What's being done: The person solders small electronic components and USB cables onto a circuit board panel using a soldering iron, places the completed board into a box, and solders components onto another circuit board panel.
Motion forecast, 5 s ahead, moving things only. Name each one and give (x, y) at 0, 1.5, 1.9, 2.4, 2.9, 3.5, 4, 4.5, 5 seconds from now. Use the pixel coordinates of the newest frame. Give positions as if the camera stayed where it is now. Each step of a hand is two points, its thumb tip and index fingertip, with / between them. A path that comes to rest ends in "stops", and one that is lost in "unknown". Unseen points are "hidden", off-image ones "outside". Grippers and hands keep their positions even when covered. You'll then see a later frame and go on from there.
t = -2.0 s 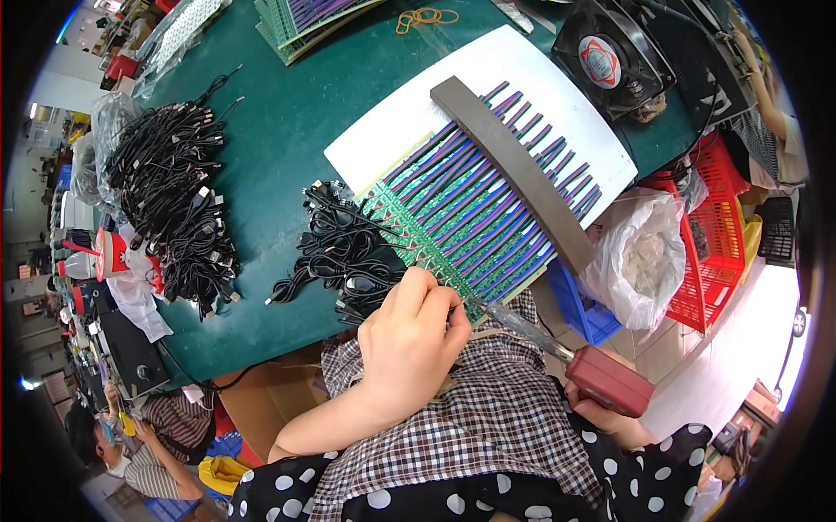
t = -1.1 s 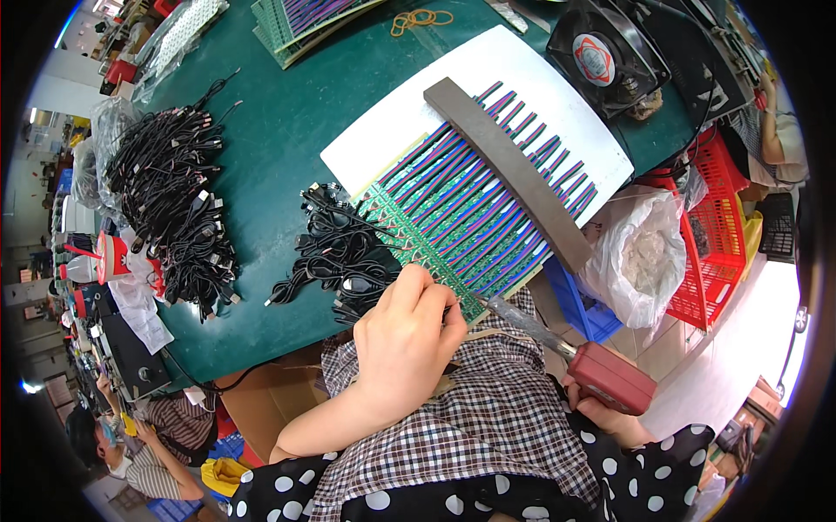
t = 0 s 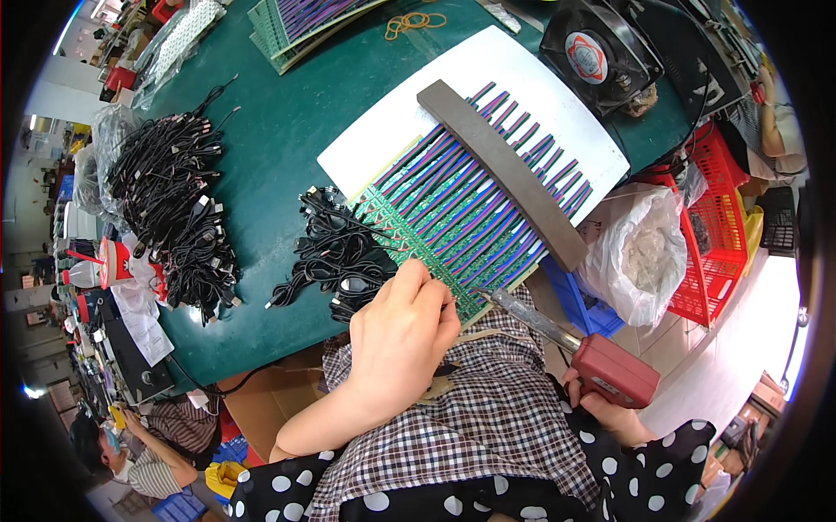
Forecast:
red soldering gun: (600, 363) (603, 369) (595, 371) (612, 360) (641, 320) (632, 319) (645, 322) (573, 287) (570, 293)
black USB cable: (444, 304) hidden hidden hidden (426, 266) (389, 295) stops
black USB cable: hidden hidden hidden hidden hidden (201, 269) (229, 312) (464, 347) (445, 351)
left hand: (447, 308)/(438, 304) (453, 310)/(454, 302) (450, 314)/(452, 305) (449, 308)/(451, 302) (462, 326)/(463, 308) (190, 254)/(188, 263) (205, 277)/(219, 267) (479, 347)/(481, 334) (477, 347)/(476, 339)
right hand: (574, 402)/(572, 350) (579, 404)/(574, 358) (569, 408)/(574, 354) (582, 403)/(579, 356) (627, 360)/(621, 326) (621, 359)/(614, 324) (618, 362)/(615, 324) (514, 356)/(534, 305) (518, 345)/(532, 307)

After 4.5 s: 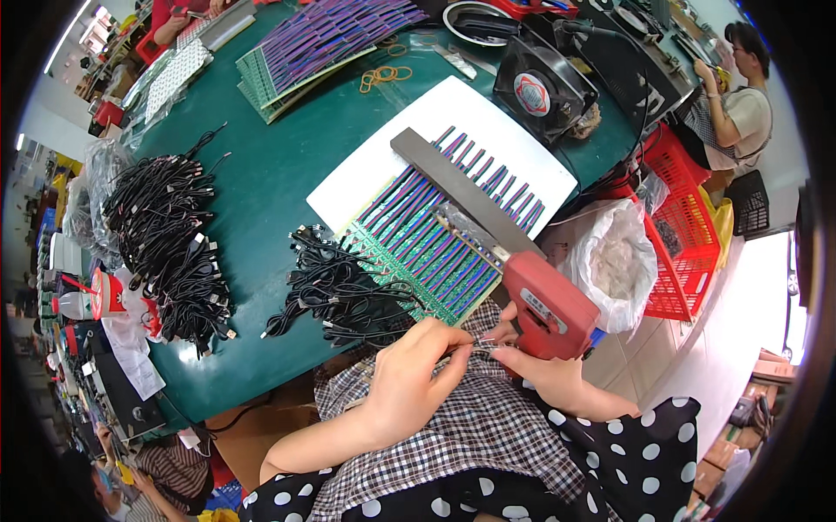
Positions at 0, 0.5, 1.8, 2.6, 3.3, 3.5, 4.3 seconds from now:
red soldering gun: (538, 290) (536, 295) (584, 362) (590, 365) (576, 373) (583, 367) (527, 213)
black USB cable: (448, 355) (431, 361) (434, 336) (427, 343) (435, 342) (434, 342) hidden
left hand: (461, 352)/(462, 341) (460, 355)/(458, 348) (437, 332)/(431, 333) (444, 338)/(438, 333) (440, 338)/(435, 335) (441, 338)/(434, 337) (411, 287)/(344, 236)
right hand: (495, 358)/(506, 310) (497, 348)/(504, 313) (559, 402)/(554, 361) (571, 398)/(561, 373) (558, 403)/(555, 363) (567, 400)/(560, 376) (540, 246)/(497, 203)

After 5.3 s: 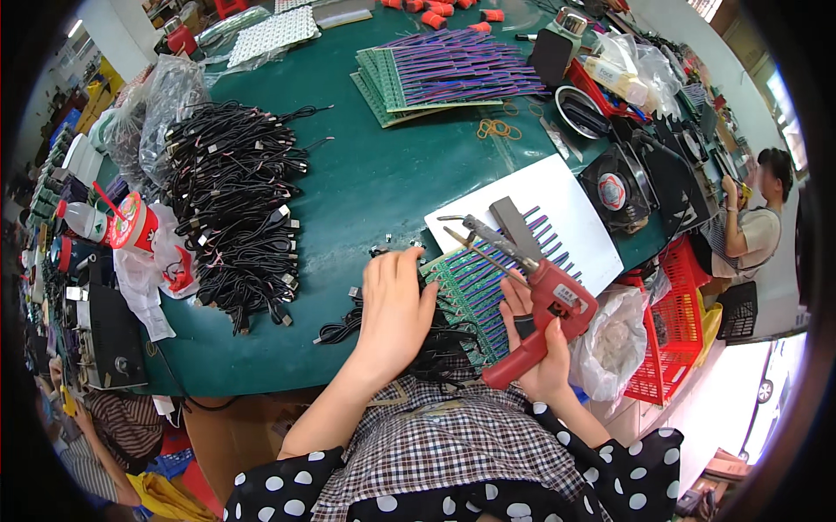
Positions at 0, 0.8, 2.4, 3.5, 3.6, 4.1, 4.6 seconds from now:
red soldering gun: (554, 292) hidden (621, 283) (624, 275) (624, 274) (636, 308) (604, 335)
green circuit board panel with purple wires: (481, 294) (477, 286) (212, 435) (259, 446) (263, 448) (286, 446) hidden
green circuit board panel with purple wires: hidden hidden (508, 291) (508, 291) (508, 291) (508, 291) (499, 272)
left hand: (431, 288)/(416, 251) (474, 331)/(434, 275) (207, 458)/(199, 438) (274, 466)/(268, 463) (276, 465)/(270, 462) (239, 459)/(231, 453) (530, 347)/(551, 299)

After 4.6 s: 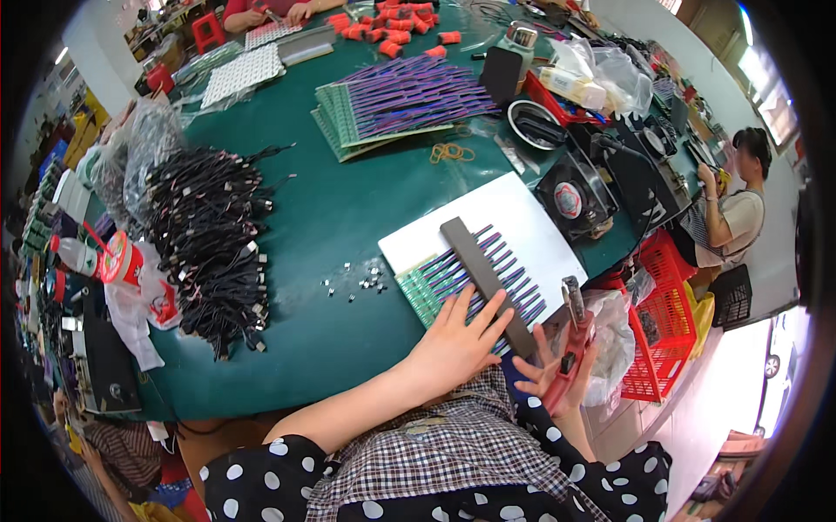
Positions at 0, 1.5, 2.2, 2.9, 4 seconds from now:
red soldering gun: (575, 342) (618, 312) (557, 332) (544, 349) (535, 358)
green circuit board panel with purple wires: (455, 290) (464, 309) stops
long dark metal bar: (489, 284) (510, 257) stops
tiny black electronic component: hidden (353, 300) (410, 308) (405, 299) (407, 301)
left hand: (493, 360)/(508, 312) (355, 306)/(342, 297) (401, 304)/(406, 302) (401, 305)/(395, 293) (400, 305)/(396, 293)
right hand: (596, 343)/(567, 317) (631, 336)/(608, 310) (540, 376)/(525, 347) (521, 382)/(512, 357) (508, 394)/(505, 359)

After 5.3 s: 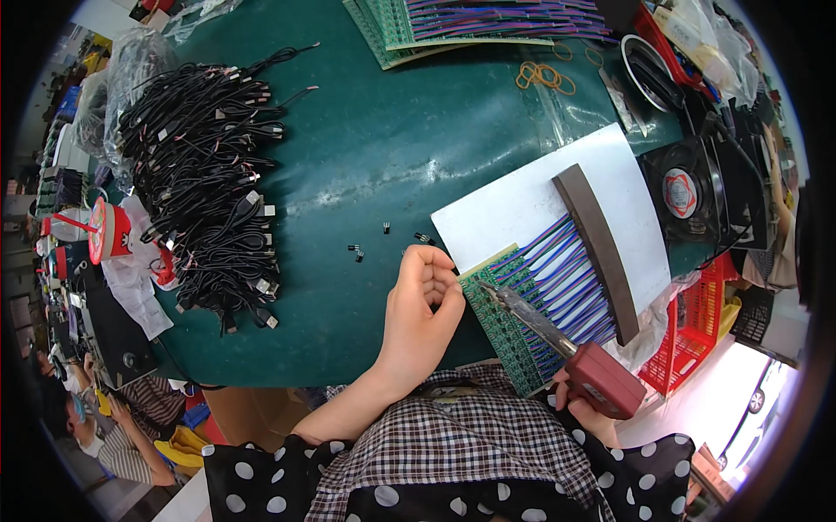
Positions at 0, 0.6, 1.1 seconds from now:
tiny black electronic component: (359, 256) (364, 253) (462, 300)
left hand: (452, 287)/(447, 268) (360, 260)/(352, 256) (452, 301)/(453, 295)
right hand: (552, 405)/(557, 369) (564, 408)/(560, 360) (578, 404)/(577, 350)

